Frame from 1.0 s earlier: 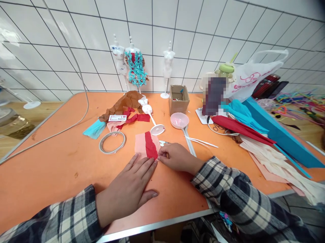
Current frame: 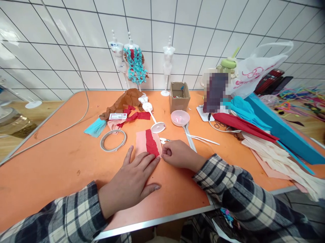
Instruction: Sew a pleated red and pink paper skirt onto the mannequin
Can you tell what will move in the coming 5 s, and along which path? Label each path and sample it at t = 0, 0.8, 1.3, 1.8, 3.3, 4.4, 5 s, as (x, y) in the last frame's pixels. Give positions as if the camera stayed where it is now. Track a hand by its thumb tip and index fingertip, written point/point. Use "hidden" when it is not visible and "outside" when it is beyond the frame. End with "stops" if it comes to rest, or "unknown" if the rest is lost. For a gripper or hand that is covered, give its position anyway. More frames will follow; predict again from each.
pink paper with red stripe: (149, 144) (149, 143) (148, 144) (144, 145) (143, 146) (138, 147) (138, 147)
long white tape strip: (202, 140) (202, 140) (202, 140) hidden hidden (141, 158) (149, 149)
left hand: (159, 184)/(160, 160) (156, 185)/(162, 158) (157, 186)/(162, 158) (150, 164)/(150, 151) (149, 161)/(154, 157) (134, 148)/(148, 152) (139, 150)/(141, 154)
right hand: (165, 154)/(166, 157) (171, 162)/(160, 158) (173, 155)/(164, 154) (177, 148)/(168, 148) (215, 137)/(216, 130) (164, 145)/(162, 148) (162, 153)/(153, 139)

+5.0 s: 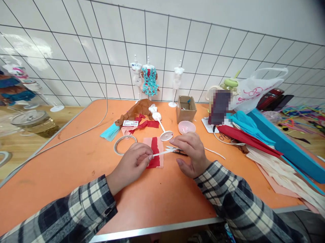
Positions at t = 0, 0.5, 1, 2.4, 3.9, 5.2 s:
long white tape strip: (164, 153) (159, 155) hidden (198, 148) (209, 156) (209, 156)
small white tape piece: hidden hidden hidden (154, 151) (159, 162) (160, 162)
left hand: (151, 155)/(152, 159) (153, 158)/(155, 160) (153, 164)/(156, 166) (154, 157)/(154, 153) (159, 162)/(159, 166) (159, 163)/(162, 165)
right hand: (174, 158)/(166, 145) (164, 162)/(156, 156) (157, 162)/(159, 164) (198, 151)/(197, 147) (161, 162)/(160, 163) (163, 162)/(162, 164)

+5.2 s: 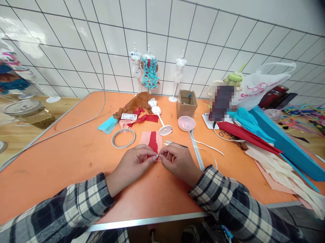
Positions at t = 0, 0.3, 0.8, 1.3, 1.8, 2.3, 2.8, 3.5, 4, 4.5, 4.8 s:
small white tape piece: (158, 156) (158, 155) (158, 158) (182, 134) (187, 106) (184, 103) hidden hidden hidden hidden hidden
left hand: (157, 157)/(159, 160) (157, 157)/(160, 160) (156, 159)/(158, 162) (157, 157)/(159, 161) (157, 157)/(160, 162) (154, 154)/(159, 155) (154, 155)/(159, 148) (155, 157)/(159, 156) (157, 164)/(158, 163) (156, 164)/(157, 167) (156, 164)/(159, 165)
right hand: (161, 156)/(160, 158) (160, 156)/(158, 156) (161, 159)/(161, 160) (183, 134)/(183, 142) (192, 109)/(190, 109) (189, 106)/(186, 103) (161, 147)/(158, 146) (161, 153)/(158, 156) (164, 160)/(160, 161) (163, 163)/(159, 166) (165, 164)/(161, 167)

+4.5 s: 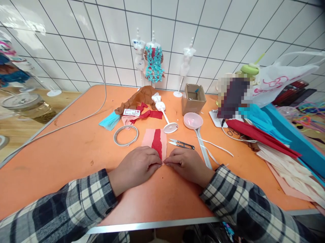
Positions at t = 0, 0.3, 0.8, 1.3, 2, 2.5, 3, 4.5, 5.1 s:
pink paper with red stripe: (155, 143) (155, 143) (156, 143) (155, 143) (156, 143) (156, 142) (156, 142) (150, 177) (152, 177)
left hand: (160, 163)/(161, 167) (160, 163)/(164, 164) (161, 162)/(162, 166) (160, 163)/(164, 162) (162, 159)/(164, 151) (162, 163)/(164, 162) (163, 160)/(162, 156) (154, 153)/(155, 155) (154, 154)/(155, 157)
right hand: (168, 162)/(163, 165) (170, 164)/(165, 166) (171, 166)/(167, 162) (168, 162)/(168, 164) (170, 158)/(169, 160) (172, 153)/(171, 153) (165, 159)/(165, 161) (167, 153)/(164, 153) (164, 155)/(162, 150)

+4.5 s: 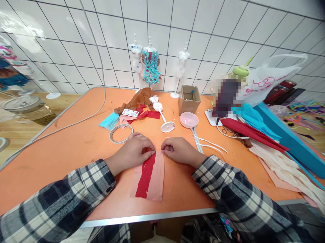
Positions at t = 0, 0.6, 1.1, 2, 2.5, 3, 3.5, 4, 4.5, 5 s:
pink paper with red stripe: (148, 174) (150, 174) (153, 174) (153, 171) (155, 171) (150, 170) (147, 170) (147, 170) (153, 172) (152, 171)
left hand: (152, 151)/(153, 153) (152, 153)/(153, 155) (151, 152)/(154, 154) (154, 148)/(157, 145) (159, 150)/(157, 151) stops

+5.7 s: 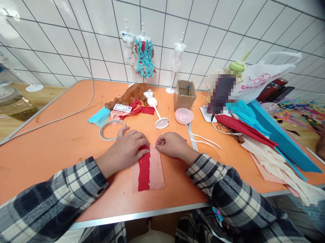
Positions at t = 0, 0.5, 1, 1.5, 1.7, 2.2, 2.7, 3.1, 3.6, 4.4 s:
pink paper with red stripe: (147, 169) (147, 168) (146, 167) (145, 167) (144, 167) (143, 167) (144, 172) (143, 172) (133, 171) (135, 171)
left hand: (148, 149)/(148, 149) (143, 148)/(144, 150) (134, 144)/(135, 147) (134, 147)/(135, 150) (131, 147)/(135, 151) (131, 144)/(130, 146) (152, 159)/(154, 151) (151, 158)/(154, 151) (146, 151)/(151, 152) (146, 149)/(149, 151)
right hand: (159, 147)/(158, 148) (159, 147)/(158, 148) (159, 147)/(158, 148) (160, 147)/(158, 148) (160, 147)/(158, 149) (160, 147)/(158, 149) (158, 147)/(156, 148) (163, 147)/(157, 145) (161, 146)/(155, 146) (154, 146)/(156, 156)

